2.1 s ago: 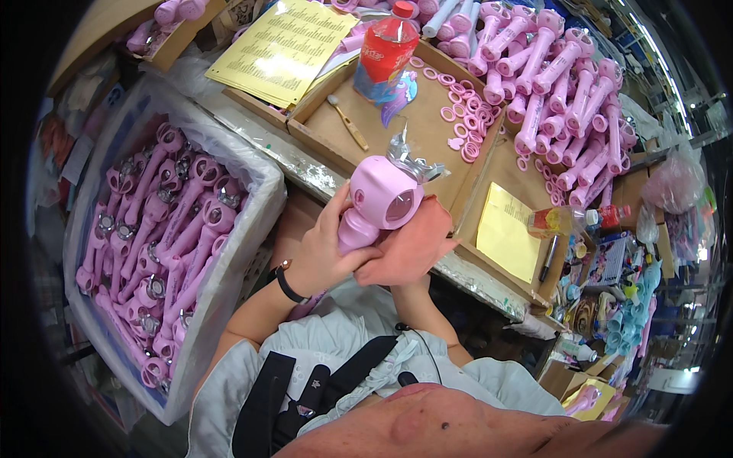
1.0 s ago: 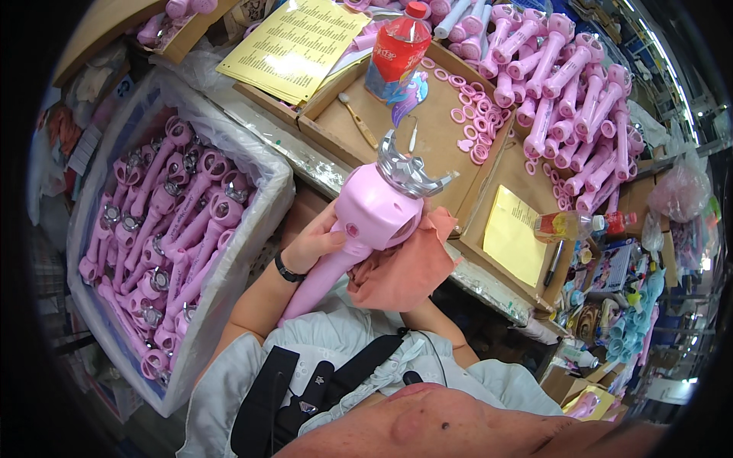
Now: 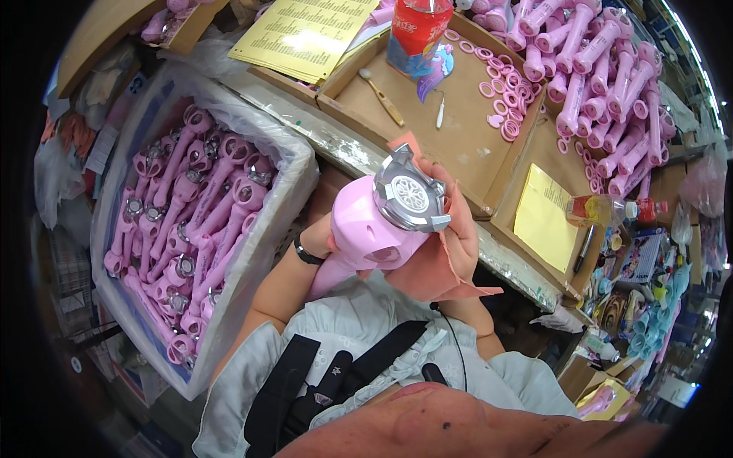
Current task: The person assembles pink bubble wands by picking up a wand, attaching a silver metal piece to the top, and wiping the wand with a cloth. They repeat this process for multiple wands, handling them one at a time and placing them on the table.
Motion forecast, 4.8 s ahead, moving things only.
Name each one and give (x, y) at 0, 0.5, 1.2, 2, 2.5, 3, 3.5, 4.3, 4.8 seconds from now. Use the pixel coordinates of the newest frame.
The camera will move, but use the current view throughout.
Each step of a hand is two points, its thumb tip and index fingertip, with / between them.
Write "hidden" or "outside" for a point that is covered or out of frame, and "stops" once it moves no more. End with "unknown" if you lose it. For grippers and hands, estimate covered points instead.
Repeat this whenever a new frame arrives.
pink bubble wand with silver crown: (357, 243) (363, 238) (375, 200) (382, 207) (400, 233) (392, 234) (390, 237) (379, 170) (432, 213)
salmon-orange cloth: (433, 263) (553, 217) (464, 139) stops
left hand: (327, 247)/(390, 186) (333, 249)/(389, 181) (352, 172)/(393, 182) (363, 182)/(403, 179) (384, 242)/(421, 186) (398, 234)/(415, 192) (404, 235)/(404, 184) (304, 173)/(389, 113) (417, 196)/(403, 154)
right hand: (441, 212)/(429, 164) (592, 203)/(595, 194) (489, 299)/(494, 295) (489, 284)/(494, 279) (399, 258)/(455, 223) (407, 258)/(440, 232) (414, 254)/(441, 236) (380, 239)/(401, 202) (428, 272)/(446, 252)

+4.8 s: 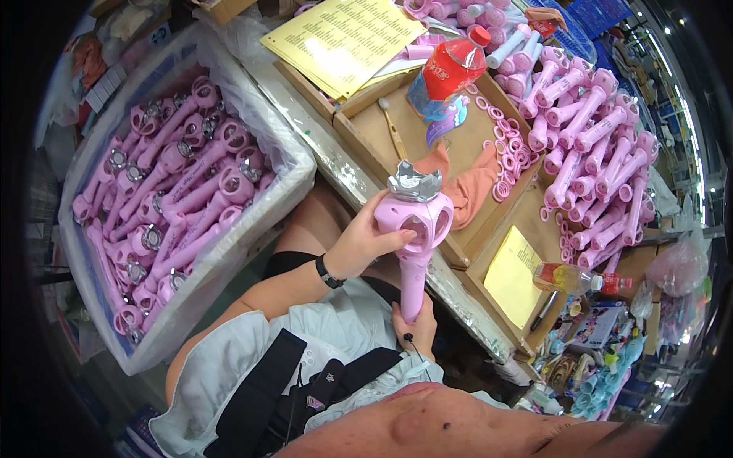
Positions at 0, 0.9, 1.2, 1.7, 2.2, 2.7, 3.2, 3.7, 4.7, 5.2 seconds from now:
pink bubble wand with silver crown: (413, 252) (405, 250) (406, 252) (393, 281) (410, 263) (405, 260) (397, 262) (404, 272) (397, 260) (391, 255)
left hand: (410, 235)/(401, 191) (395, 222)/(399, 182) (397, 228)/(395, 186) (345, 282)/(408, 221) (370, 217)/(401, 194) (366, 205)/(396, 192) (378, 226)/(381, 188) (379, 301)/(392, 205) (378, 252)/(382, 204) (363, 236)/(378, 193)
right hand: (394, 306)/(415, 291) (389, 310)/(411, 289) (388, 310)/(410, 290) (377, 314)/(395, 289) (388, 316)/(396, 288) (396, 317)/(384, 292) (421, 283)/(383, 281) (382, 312)/(389, 285) (382, 292)/(402, 275) (376, 298)/(396, 275)

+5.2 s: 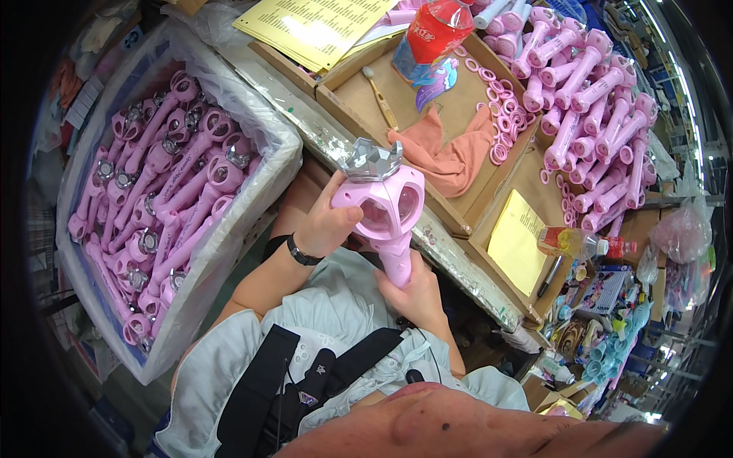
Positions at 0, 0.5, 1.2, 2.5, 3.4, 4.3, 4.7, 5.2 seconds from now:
pink bubble wand with silver crown: (388, 229) (366, 237) (377, 247) (410, 255) (405, 236) (411, 241) (408, 240) (433, 238)
left hand: (356, 213)/(369, 165) (295, 218)/(369, 168) (324, 249)/(376, 180) (395, 295)/(386, 190) (374, 187)/(403, 161) (388, 193)/(413, 166) (382, 190)/(407, 166) (396, 253)/(413, 169)
right hand: (377, 275)/(396, 249) (368, 290)/(383, 252) (373, 285)/(382, 251) (389, 279)/(392, 260) (451, 421)/(454, 424) (467, 416)/(471, 418) (467, 418)/(469, 418) (496, 334)/(500, 335)

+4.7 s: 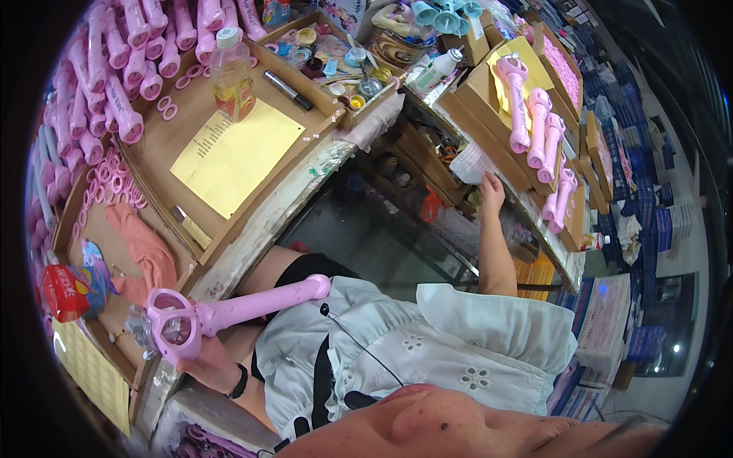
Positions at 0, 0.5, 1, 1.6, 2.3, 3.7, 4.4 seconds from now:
pink bubble wand with silver crown: (223, 314) (198, 329) (209, 403) (219, 395) (213, 386) (194, 398) (190, 391)
left hand: (175, 372)/(161, 318) (208, 388)/(157, 326) (209, 423)/(163, 366) (243, 408)/(183, 357) (242, 377)/(178, 364) (207, 434)/(160, 388) (201, 424)/(165, 385)
right hand: (485, 176)/(486, 172) (349, 179)/(349, 175) (209, 377)/(160, 357) (235, 381)/(157, 355) (220, 362)/(153, 363) (202, 371)/(159, 319) (276, 357)/(267, 353)

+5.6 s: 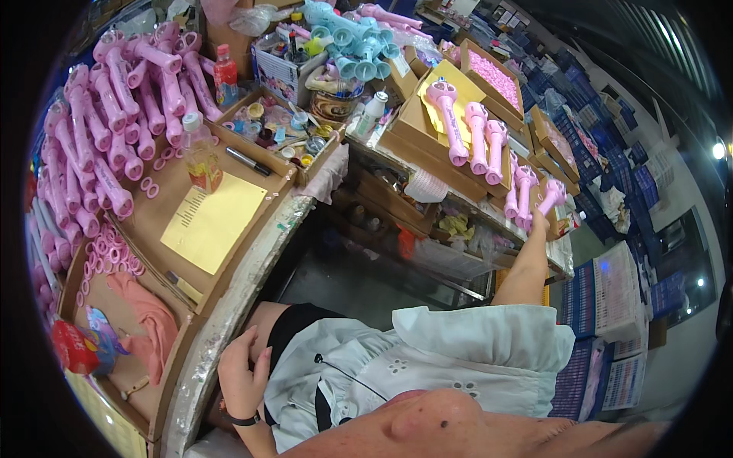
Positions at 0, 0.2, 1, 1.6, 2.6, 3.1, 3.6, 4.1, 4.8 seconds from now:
pink bubble wand with silver crown: hidden hidden outside outside outside (180, 365) (174, 354) (169, 326) (197, 443)
salmon-orange cloth: (149, 326) (149, 326) (149, 326) (149, 326) (143, 329) (123, 340) (155, 385) (138, 348) (217, 381)
left hand: (267, 352)/(252, 331) (270, 351)/(257, 331) (267, 393)/(250, 385) outside outside (215, 387)/(207, 382) (222, 377)/(196, 380) (230, 410)/(212, 396) outside
right hand: (531, 210)/(533, 219) (534, 222)/(537, 230) (288, 183)/(286, 172) (335, 278)/(334, 270) (155, 353)/(150, 350) (139, 358)/(138, 355) (158, 379)/(156, 371) (126, 344)/(125, 339) (248, 395)/(218, 387)

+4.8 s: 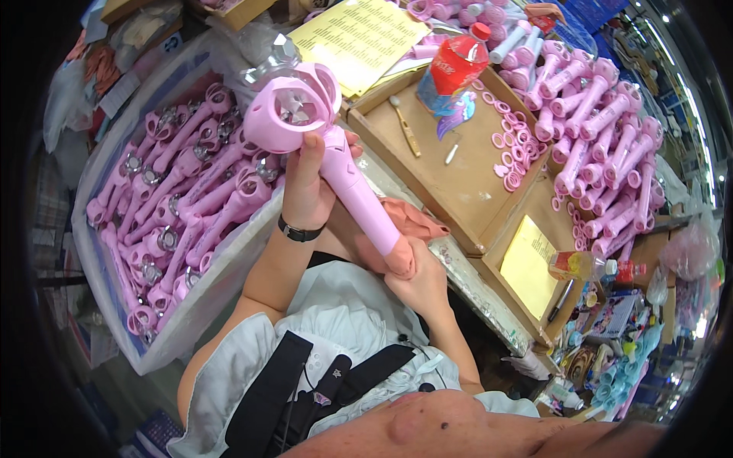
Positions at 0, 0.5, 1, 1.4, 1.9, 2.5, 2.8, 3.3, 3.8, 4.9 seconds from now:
pink bubble wand with silver crown: (341, 174) (329, 190) (372, 206) (378, 221) (384, 223) (327, 187) (309, 187) (302, 187) (346, 187) (414, 210)
salmon-orange cloth: (401, 235) (392, 297) (385, 260) (378, 271) (370, 271) (374, 280) (386, 280) (546, 167) (509, 161) (509, 161)
small knife with yellowish handle: hidden hidden hidden hidden hidden hidden hidden hidden (488, 241) (532, 234)
left hand: (304, 132)/(337, 122) (263, 149)/(323, 122) (346, 177)/(378, 174) (363, 179)/(387, 190) (374, 188)/(391, 194) (252, 156)/(328, 131) (246, 156)/(308, 127) (240, 158)/(314, 148) (334, 138)/(377, 158) (427, 164)/(446, 179)
right hand: (387, 269)/(400, 239) (421, 285)/(388, 259) (372, 253)/(378, 221) (396, 232)/(380, 234) (381, 236)/(374, 226) (373, 297)/(379, 251) (390, 270)/(371, 262) (557, 186)/(562, 171) (552, 295)/(556, 292) (526, 240)/(532, 235)

